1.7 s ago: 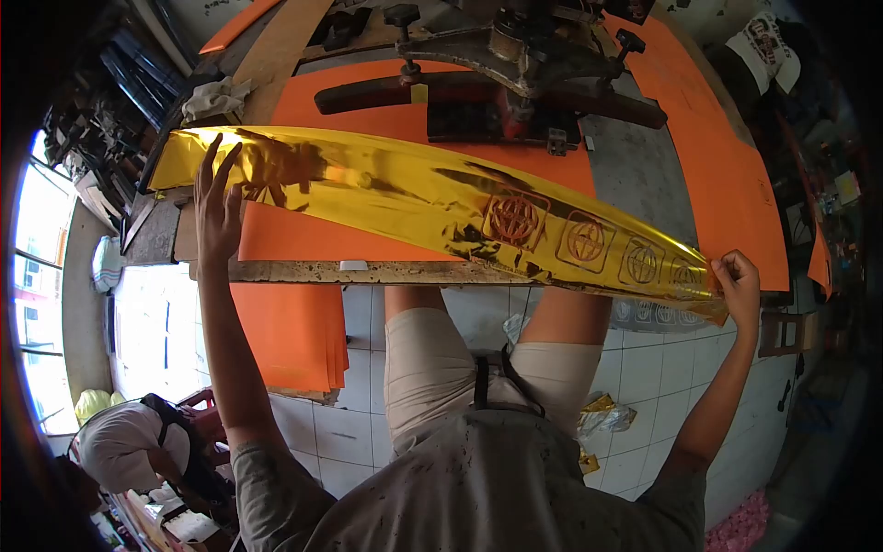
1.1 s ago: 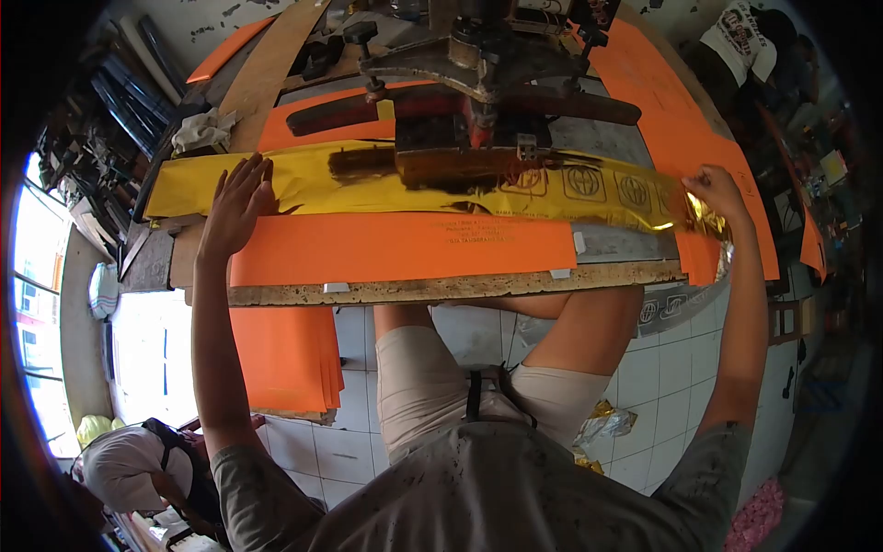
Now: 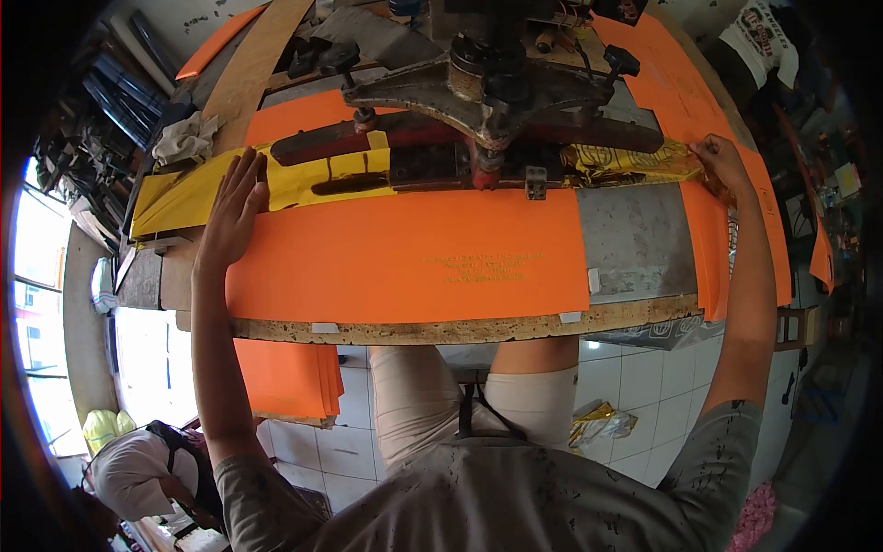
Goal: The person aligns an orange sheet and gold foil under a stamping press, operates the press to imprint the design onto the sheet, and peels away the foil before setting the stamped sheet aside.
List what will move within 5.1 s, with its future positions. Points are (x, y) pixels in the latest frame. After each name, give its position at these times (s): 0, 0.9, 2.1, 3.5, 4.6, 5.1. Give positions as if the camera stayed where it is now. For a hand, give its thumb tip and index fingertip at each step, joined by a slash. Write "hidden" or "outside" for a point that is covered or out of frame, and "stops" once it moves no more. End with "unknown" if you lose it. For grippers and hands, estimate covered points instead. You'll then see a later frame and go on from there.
gold foil strip: (366, 171) (364, 172) (351, 182) (351, 182) (422, 231) (411, 348)
right hand: (690, 143)/(700, 156) (693, 143)/(703, 155) (681, 229)/(689, 212) (601, 228)/(597, 203) (577, 361)/(589, 319) (532, 495)/(536, 475)

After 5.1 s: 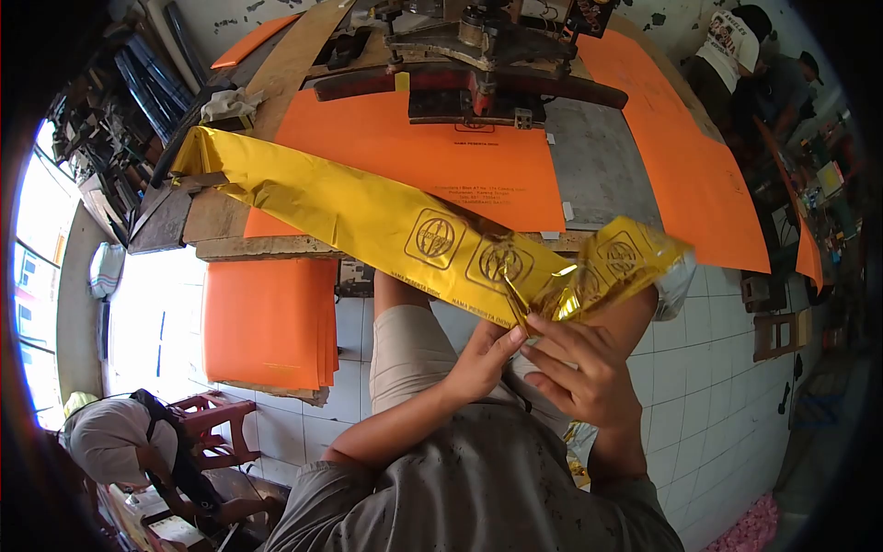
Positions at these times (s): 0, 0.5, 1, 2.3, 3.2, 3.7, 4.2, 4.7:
gold foil strip: (421, 237) (420, 235) (408, 268) (407, 253) (412, 257) (411, 257) (408, 258) (337, 321)
left hand: (516, 330)/(530, 298) (519, 336)/(547, 320) (506, 358)/(522, 341) (456, 329)/(460, 289) (448, 324)/(462, 292) (449, 322)/(459, 288) (440, 316)/(453, 287) (331, 342)/(335, 312)
right hand: (532, 380)/(533, 350) (615, 325)/(627, 262) (611, 331)/(620, 327) (612, 316)/(620, 315) (613, 314)/(619, 306) (611, 309)/(620, 306) (606, 315)/(613, 309) (571, 313)/(575, 300)

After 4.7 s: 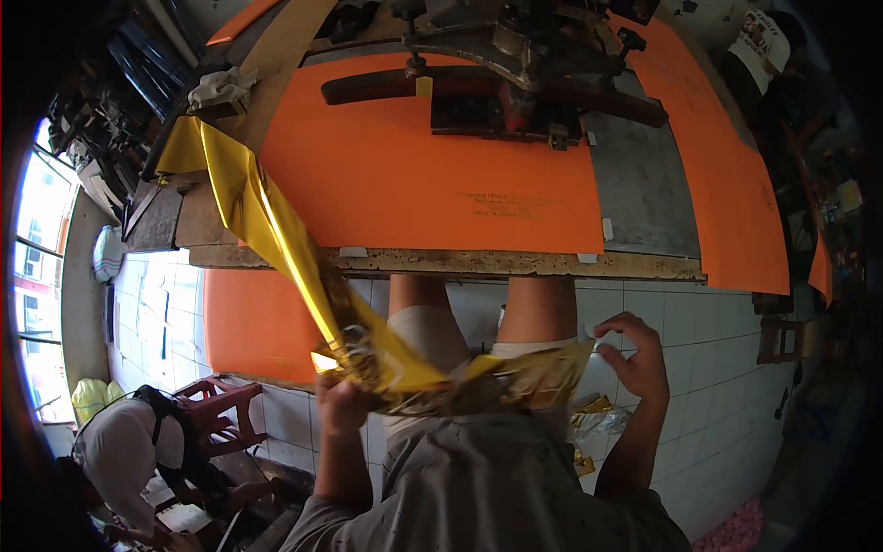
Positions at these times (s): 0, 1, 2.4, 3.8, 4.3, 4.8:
gold foil strip: (345, 338) (312, 378) (194, 204) stops
orange sheet: (430, 159) (430, 159) (411, 154) (448, 267) (453, 266) (459, 264)
left hand: (340, 380)/(344, 342) (229, 379)/(227, 367) (261, 181)/(242, 155) (262, 350)/(238, 302) stops
right hand: (599, 345)/(604, 330) (632, 297)/(669, 281) (572, 202)/(592, 186) (596, 336)/(615, 282) (602, 330)/(626, 274) (602, 340)/(626, 280)

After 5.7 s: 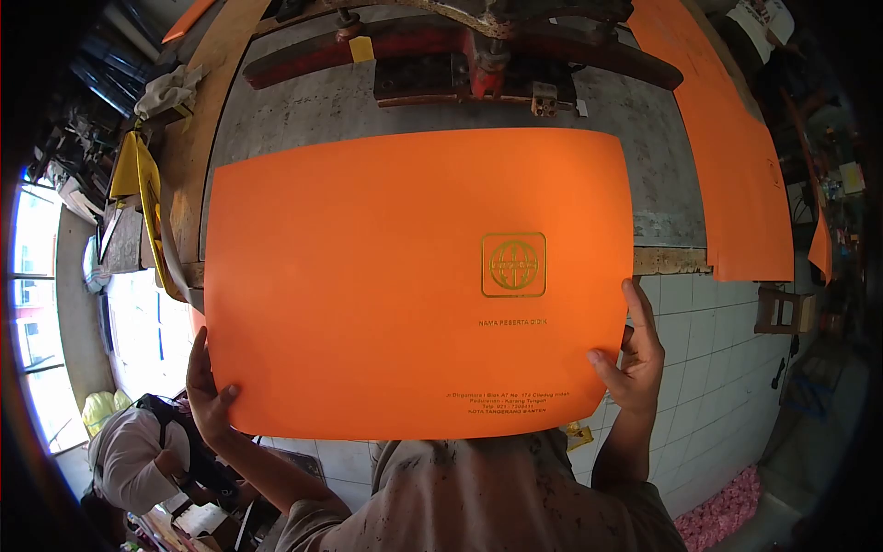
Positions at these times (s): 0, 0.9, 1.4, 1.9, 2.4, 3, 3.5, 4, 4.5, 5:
gold foil strip: (152, 221) (152, 221) (152, 221) (152, 221) (152, 221) (152, 221) (152, 221) (152, 221) (363, 340) (495, 475)
orange sheet: (421, 283) (436, 293) (462, 303) (773, 222) (730, 151) (734, 157) stops
orange sheet: (250, 356) (250, 356) (250, 356) (250, 356) (250, 356) (250, 356) (232, 345) (236, 342) (202, 410) (229, 495)
left hand: (235, 389)/(205, 329) (246, 396)/(209, 334) (266, 398)/(217, 336) (708, 362)/(737, 291) (458, 434)/(474, 425) (319, 313)/(307, 301) (304, 312)/(289, 307) (256, 345)/(263, 344) (205, 399)/(214, 386) (226, 411)/(243, 388)
right hand: (595, 349)/(627, 282) (613, 353)/(645, 289) (639, 350)/(673, 293) (834, 255)/(845, 219) (742, 204)/(752, 185) (465, 336)/(462, 322) (433, 238)/(447, 233) (441, 234)/(454, 226) (425, 331)/(424, 293) (330, 454)/(306, 403)

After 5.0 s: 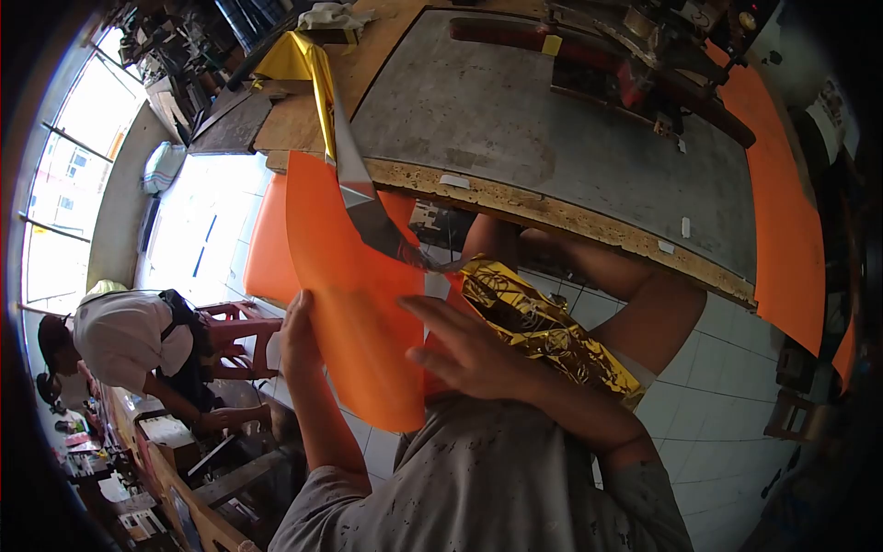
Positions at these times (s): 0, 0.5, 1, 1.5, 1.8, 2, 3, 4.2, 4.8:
orange sheet: (352, 297) (315, 318) (851, 171) (800, 250) (549, 254) (546, 297) (488, 327) (702, 288) (634, 157)
left hand: (301, 291)/(329, 278) (461, 364)/(450, 314) (289, 286)/(272, 254) (320, 270)/(314, 245) (361, 335)/(401, 292) (340, 297)/(381, 264) (354, 295)/(394, 264) (397, 219)/(405, 196) (379, 89)/(379, 71)
right hand: (413, 357)/(408, 300) (364, 398)/(341, 351) (700, 234)/(684, 185) (687, 312)/(683, 261) (415, 419)/(415, 330) (446, 374)/(442, 309) (560, 234)/(572, 181) (694, 325)/(697, 305) (707, 236)/(708, 197)

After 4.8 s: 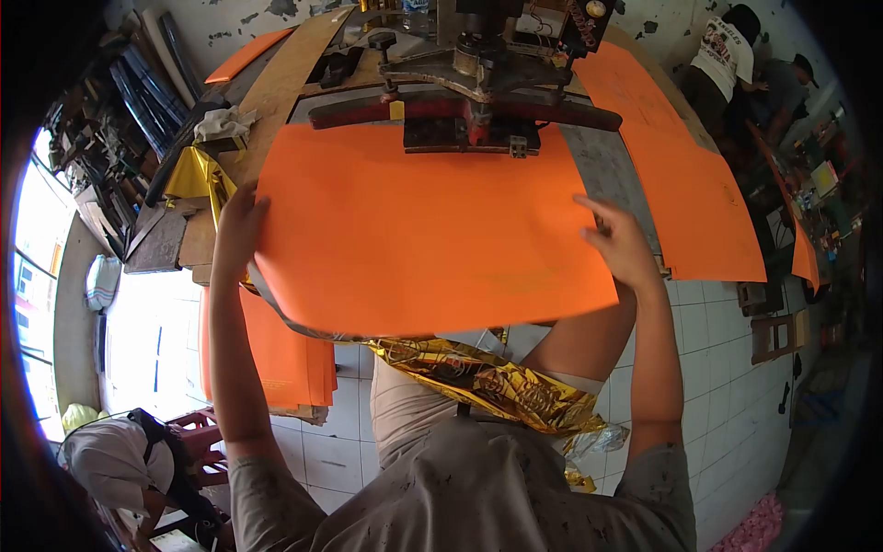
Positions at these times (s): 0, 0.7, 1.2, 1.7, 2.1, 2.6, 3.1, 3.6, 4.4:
orange sheet: (421, 228) (423, 169) (422, 177) (422, 179) (422, 180) (424, 180) (421, 182) (410, 184) (409, 184)
left hand: (264, 198)/(262, 180) (329, 243)/(328, 220) (326, 248)/(323, 235) (332, 256)/(330, 236) (332, 255)/(330, 233) (336, 255)/(331, 234) (338, 262)/(334, 243) (339, 261)/(334, 247) (349, 264)/(341, 254)
right hand: (585, 235)/(576, 200) (553, 255)/(549, 227) (547, 282)/(547, 247) (555, 282)/(558, 247) (554, 284)/(557, 249) (555, 282)/(558, 251) (556, 285)/(562, 253) (554, 289)/(561, 257) (546, 283)/(555, 253)

